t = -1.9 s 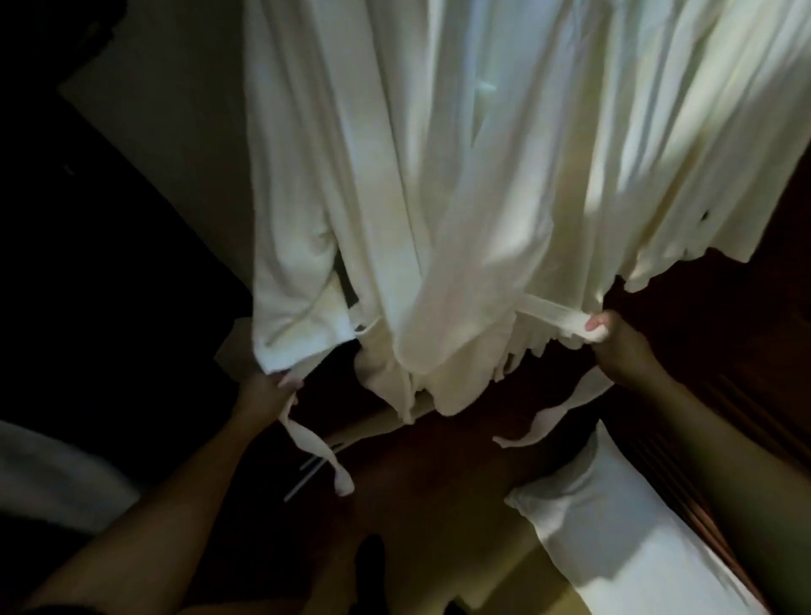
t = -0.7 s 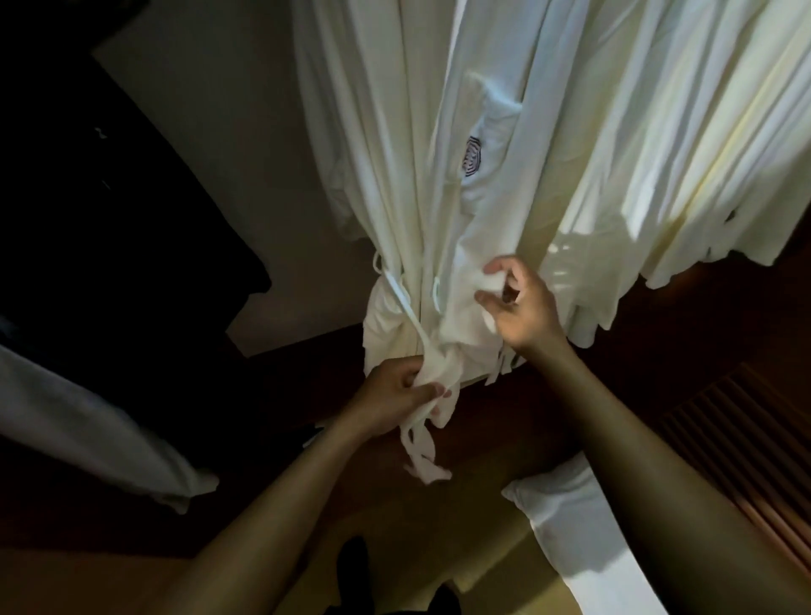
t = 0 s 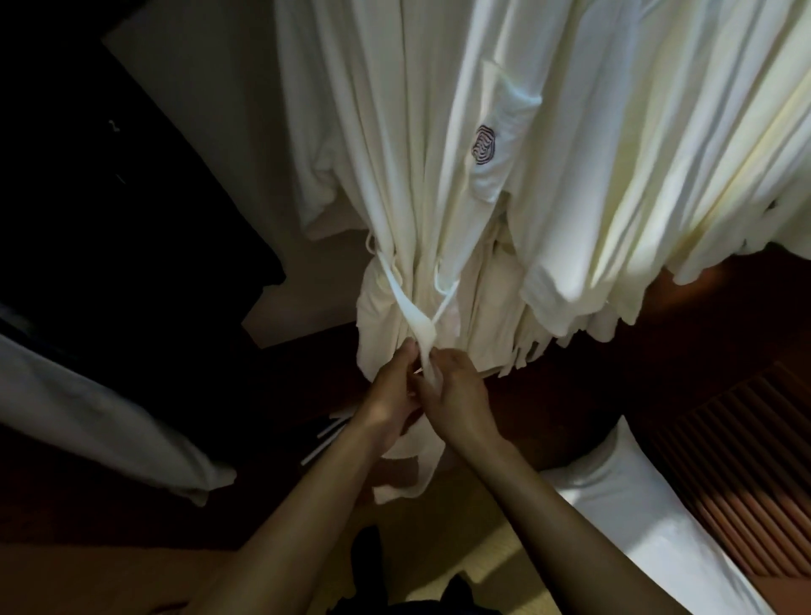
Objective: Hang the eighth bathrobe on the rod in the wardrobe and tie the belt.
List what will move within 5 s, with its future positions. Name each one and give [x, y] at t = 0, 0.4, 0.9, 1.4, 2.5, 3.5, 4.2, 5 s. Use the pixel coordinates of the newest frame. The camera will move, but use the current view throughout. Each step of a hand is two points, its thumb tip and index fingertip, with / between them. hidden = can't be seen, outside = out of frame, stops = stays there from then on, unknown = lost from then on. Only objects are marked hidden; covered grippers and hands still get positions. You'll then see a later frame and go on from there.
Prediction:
white bathrobe on black hanger: [424, 190] [430, 187] [445, 182] [438, 180] [441, 187] [448, 187] [425, 182] [423, 174]
left hand: [410, 343]/[441, 352] [411, 336]/[438, 343] [450, 339]/[449, 333] [416, 339]/[436, 329] [442, 309]/[443, 319] [446, 340]/[415, 320] [416, 327]/[391, 310] [408, 292]/[397, 274]
right hand: [419, 370]/[424, 356] [435, 373]/[438, 372] [482, 320]/[475, 320] [463, 348]/[459, 371] [463, 311]/[452, 307] [527, 177]/[532, 177] [462, 324]/[487, 306] [428, 297]/[436, 301]

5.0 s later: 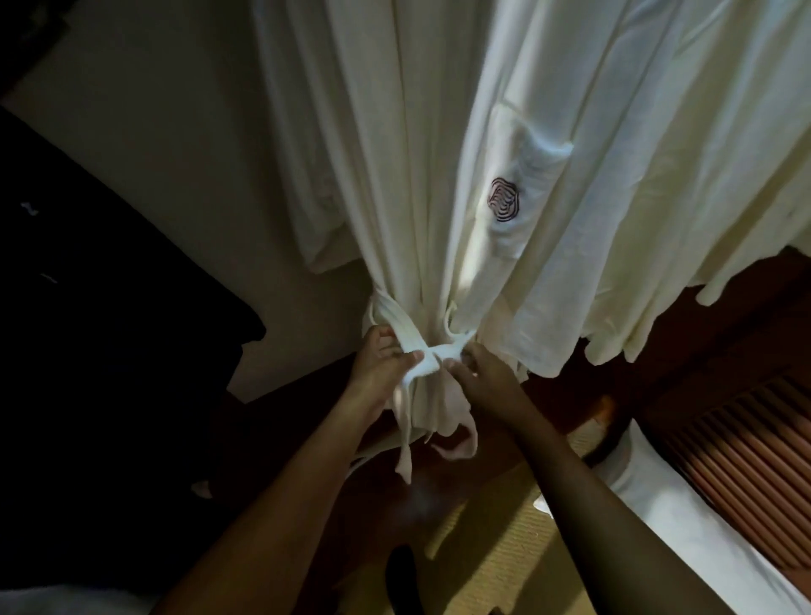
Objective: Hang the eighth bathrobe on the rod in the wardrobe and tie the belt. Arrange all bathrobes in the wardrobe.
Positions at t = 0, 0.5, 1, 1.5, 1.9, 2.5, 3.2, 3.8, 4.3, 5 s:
white bathrobe on black hanger: [424, 222] [417, 211] [427, 214] [416, 204] [418, 143] [423, 167] [408, 121] [391, 129] [407, 102] [465, 65]
white bathrobe on black hanger: hidden hidden hidden hidden [676, 45] [676, 45] [676, 45] [676, 45] [676, 45] outside
left hand: [421, 355]/[403, 333] [397, 373]/[390, 361] [416, 337]/[422, 333] [369, 316]/[380, 307] [338, 182]/[349, 165] outside outside outside outside outside
right hand: [446, 360]/[453, 360] [453, 226]/[451, 242] [444, 316]/[452, 337] [448, 330]/[446, 309] [424, 197]/[413, 167] outside outside outside outside outside

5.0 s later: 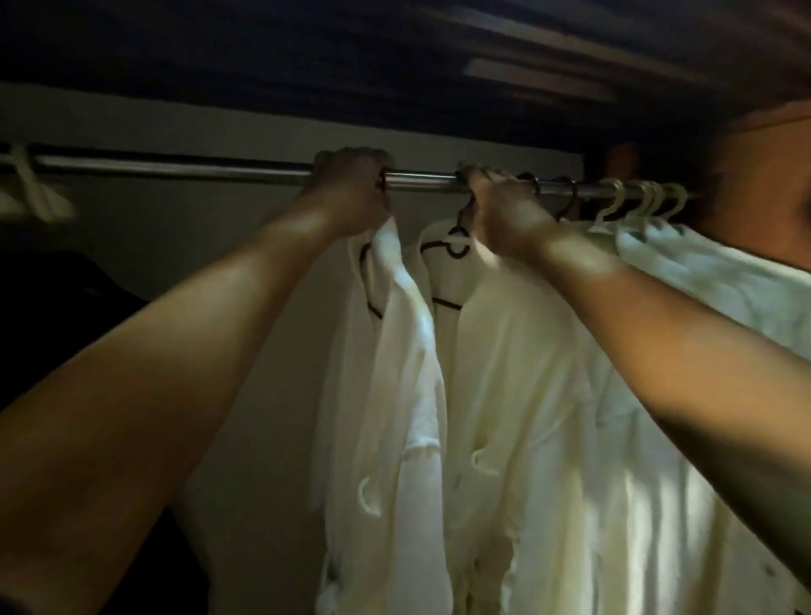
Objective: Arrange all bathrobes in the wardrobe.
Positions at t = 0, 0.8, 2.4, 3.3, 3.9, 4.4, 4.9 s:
white bathrobe on black hanger: [387, 437] [202, 464] [243, 456] stops
white bathrobe on black hanger: [507, 431] [419, 436] [273, 524] [337, 461] stops
white bathrobe on dark red hanger: [621, 444] [621, 444] [423, 499] [427, 472] [419, 474] [426, 477] [439, 435]
white bathrobe on dark hanger: [672, 444] [672, 444] [672, 444] [545, 461] [485, 464] stops
white bathrobe on cream hanger: hidden hidden [681, 447] [681, 447] [617, 429] [587, 456] [531, 459]
white bathrobe on cream hanger: hidden hidden [762, 434] [762, 434] [762, 434] [762, 434] [670, 434]
left hand: [388, 198]/[390, 177] [243, 209]/[242, 154] [298, 329]/[287, 246] [413, 317]/[398, 292] [393, 309]/[367, 265] [387, 313]/[362, 252] [455, 312]/[447, 243]
right hand: [469, 212]/[466, 167] [412, 203]/[401, 158] [425, 296]/[428, 298] [533, 298]/[525, 278] [617, 265]/[636, 240] [569, 285]/[558, 285] [660, 276]/[675, 251]

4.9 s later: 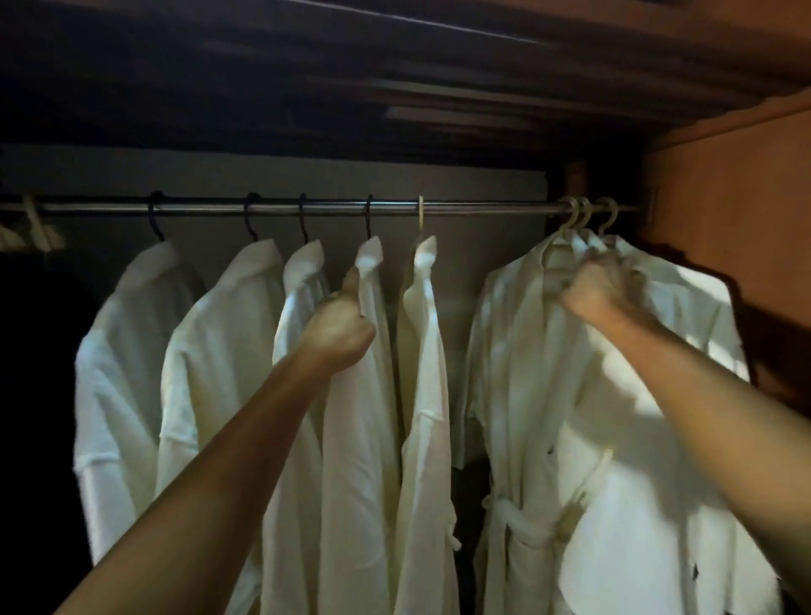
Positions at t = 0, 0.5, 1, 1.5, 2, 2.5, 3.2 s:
white bathrobe on dark hanger: [359, 444] [399, 412] [399, 412] [399, 412] [399, 412] [399, 412] [337, 487]
white bathrobe on cream hanger: [558, 425] [522, 431] [507, 428] [515, 430] [480, 429] [490, 438] [469, 478]
white bathrobe on cream hanger: [665, 425] [665, 425] [615, 417] [563, 434] [530, 448] stops
white bathrobe on cream hanger: [722, 387] [722, 387] [722, 387] [722, 387] [644, 419] [612, 436] [570, 485]
left hand: [360, 317]/[357, 260] [437, 321]/[427, 276] [450, 283]/[447, 234] [497, 302]/[498, 282] [484, 310]/[482, 270] [490, 318]/[486, 270] [395, 326]/[401, 300]
right hand: [564, 283]/[584, 261] [515, 296]/[511, 295] [605, 264]/[622, 249] [544, 305]/[542, 289] [664, 284]/[682, 274] [589, 298]/[588, 285] [518, 288]/[530, 278]

